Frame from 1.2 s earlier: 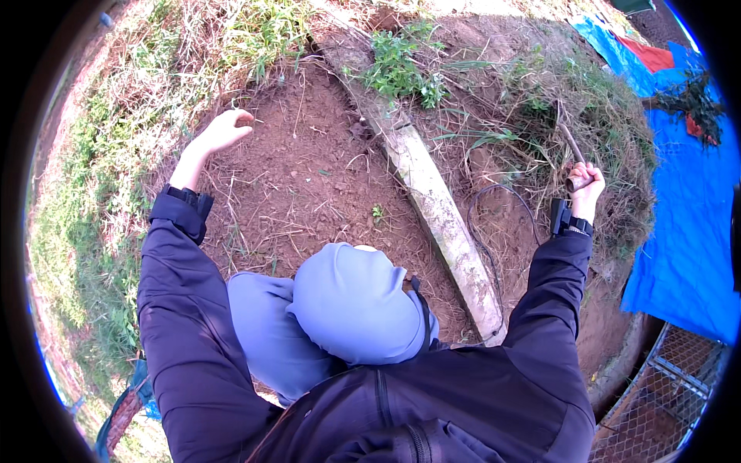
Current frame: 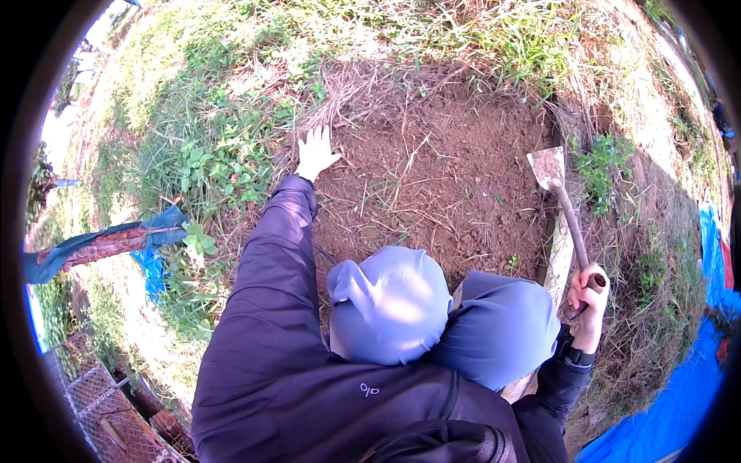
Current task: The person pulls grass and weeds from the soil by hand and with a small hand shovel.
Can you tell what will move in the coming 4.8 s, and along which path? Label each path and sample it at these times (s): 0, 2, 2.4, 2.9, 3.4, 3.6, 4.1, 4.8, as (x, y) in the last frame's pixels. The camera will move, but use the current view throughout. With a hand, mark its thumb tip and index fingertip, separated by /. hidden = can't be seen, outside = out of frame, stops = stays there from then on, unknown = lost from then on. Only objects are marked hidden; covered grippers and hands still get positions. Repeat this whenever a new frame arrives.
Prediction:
small metal hand shovel: (567, 211) (390, 174) (340, 181) (355, 165) (346, 181) (352, 180) (377, 154) (437, 151)
bunch of dry grass and weeds: (336, 110) (336, 110) (300, 168) (311, 176) (251, 243) (242, 258) (202, 236) (292, 150)
left hand: (339, 156)/(325, 124) (300, 195)/(282, 171) (294, 192)/(292, 193) (310, 206)/(310, 208) (266, 268)/(263, 267) (261, 282)/(254, 279) (227, 258)/(213, 261) (276, 166)/(273, 164)
right hand: (582, 289)/(586, 285) (432, 190)/(429, 175) (382, 195)/(377, 183) (398, 173)/(388, 164) (384, 191)/(374, 184) (396, 183)/(385, 177) (415, 171)/(409, 157) (471, 188)/(472, 170)

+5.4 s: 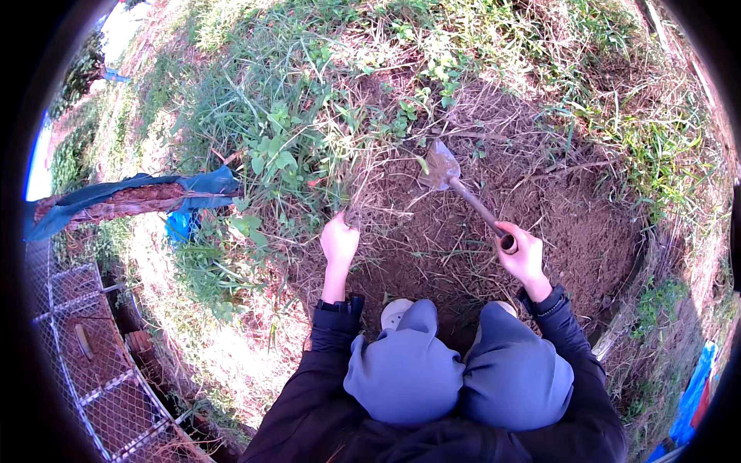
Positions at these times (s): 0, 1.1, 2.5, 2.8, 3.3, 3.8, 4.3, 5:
small metal hand shovel: (468, 196) (444, 234) (433, 217) (438, 192) (467, 229) (419, 245) (386, 238) (399, 185)
bunch of dry grass and weeds: (359, 199) (370, 179) (340, 221) (347, 249) (332, 235) (287, 218) (261, 214) (240, 209)
left hand: (358, 217)/(347, 213) (380, 221)/(356, 182) (358, 238)/(347, 229) (365, 267)/(356, 258) (355, 251)/(344, 242) (302, 230)/(290, 221) (275, 236)/(267, 229) (260, 216)/(253, 209)
right hand: (500, 240)/(500, 224) (477, 263)/(480, 252) (463, 248)/(469, 241) (466, 218)/(469, 213) (504, 259)/(506, 251) (447, 266)/(452, 258) (410, 260)/(413, 254) (427, 202)/(432, 195)

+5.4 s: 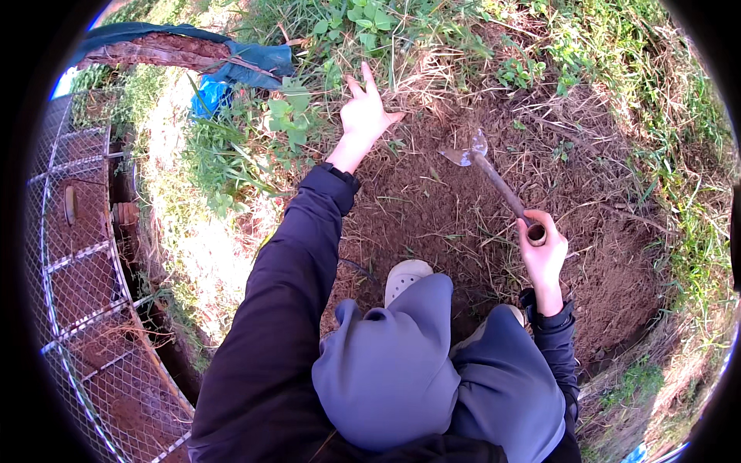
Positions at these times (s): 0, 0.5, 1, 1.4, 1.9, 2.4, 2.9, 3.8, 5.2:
small metal hand shovel: (497, 181) (506, 200) (468, 125) (456, 182) (489, 231) (408, 207) (426, 197) (452, 217) (443, 211)
bunch of dry grass and weeds: (365, 83) (291, 98) (288, 174) (283, 197) (255, 154) (250, 124) (329, 131) (243, 167) (307, 154)
left hand: (399, 114)/(361, 64) (305, 122)/(300, 112) (289, 208)/(285, 197) (288, 230)/(281, 219) (264, 176)/(254, 164) (261, 139)/(252, 132) (356, 169)/(316, 139) (252, 186)/(245, 185) (293, 170)/(307, 164)
right hand: (522, 221)/(530, 216) (529, 244)/(536, 236) (483, 163)/(491, 160) (479, 223)/(487, 218) (522, 277)/(530, 270) (440, 236)/(448, 230) (457, 228)/(466, 224) (488, 258)/(492, 252) (470, 241)/(477, 231)

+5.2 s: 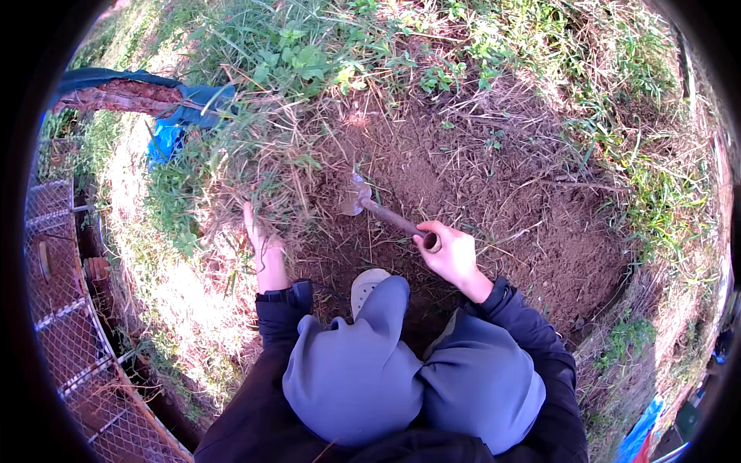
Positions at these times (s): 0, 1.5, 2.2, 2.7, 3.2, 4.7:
small metal hand shovel: (387, 215) (580, 209) (553, 280) (546, 246) (485, 198) (406, 215)
bunch of dry grass and weeds: (257, 185) (372, 170) (393, 159) (393, 159) (393, 159) (303, 136)
left hand: (246, 202)/(258, 195) (383, 213)/(365, 184) (462, 206)/(416, 169) (466, 207)/(415, 173) (472, 222)/(428, 184) (328, 163)/(293, 138)
right hand: (417, 238)/(423, 228) (578, 238)/(586, 236) (561, 318)/(566, 317) (552, 283)/(560, 280) (490, 227)/(498, 222) (439, 240)/(444, 234)

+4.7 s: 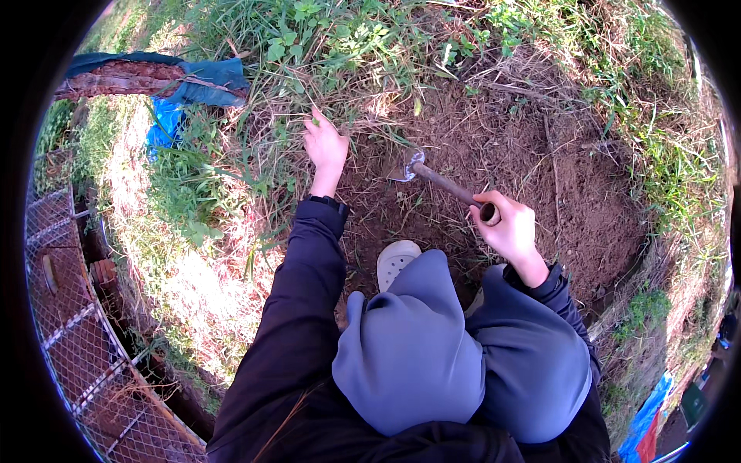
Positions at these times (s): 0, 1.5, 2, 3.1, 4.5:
small metal hand shovel: (441, 182) (389, 184) (438, 199) stops
bunch of dry grass and weeds: (324, 104) (320, 135) (293, 134) (186, 240) (289, 104)
left hand: (349, 133)/(311, 108) (337, 167)/(288, 141) (303, 165)/(295, 157) (178, 261)/(168, 250) (281, 128)/(261, 114)
right hand: (475, 207)/(481, 201) (410, 211)/(411, 195) (472, 232)/(476, 218) stops

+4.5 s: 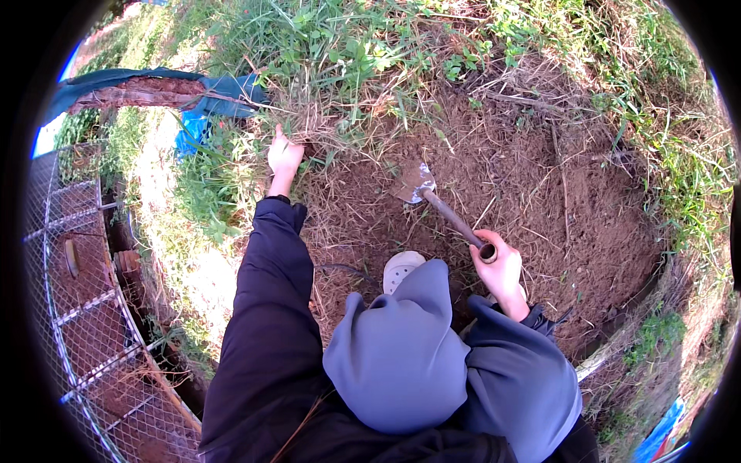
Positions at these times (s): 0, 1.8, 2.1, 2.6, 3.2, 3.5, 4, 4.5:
small metal hand shovel: (446, 212) (583, 254) (610, 270) (653, 292) (593, 260) (575, 240) (581, 234) (577, 219)
bunch of dry grass and weeds: (303, 118) (556, 31) (607, 83) (642, 162) (459, 55) (339, 86) (321, 105) (438, 91)
left hand: (299, 139)/(281, 126) (578, 62)/(571, 67) (617, 125)/(614, 130) (632, 182)/(631, 180) (469, 81)/(438, 47) (360, 109)/(335, 97) (337, 105)/(313, 107) (446, 104)/(430, 87)
right hand: (473, 246)/(479, 234) (589, 301)/(596, 296) (607, 323)/(613, 320) (637, 354)/(641, 352) (597, 310)/(604, 306) (584, 284)/(591, 280) (589, 287)/(596, 282) (586, 282)/(597, 277)

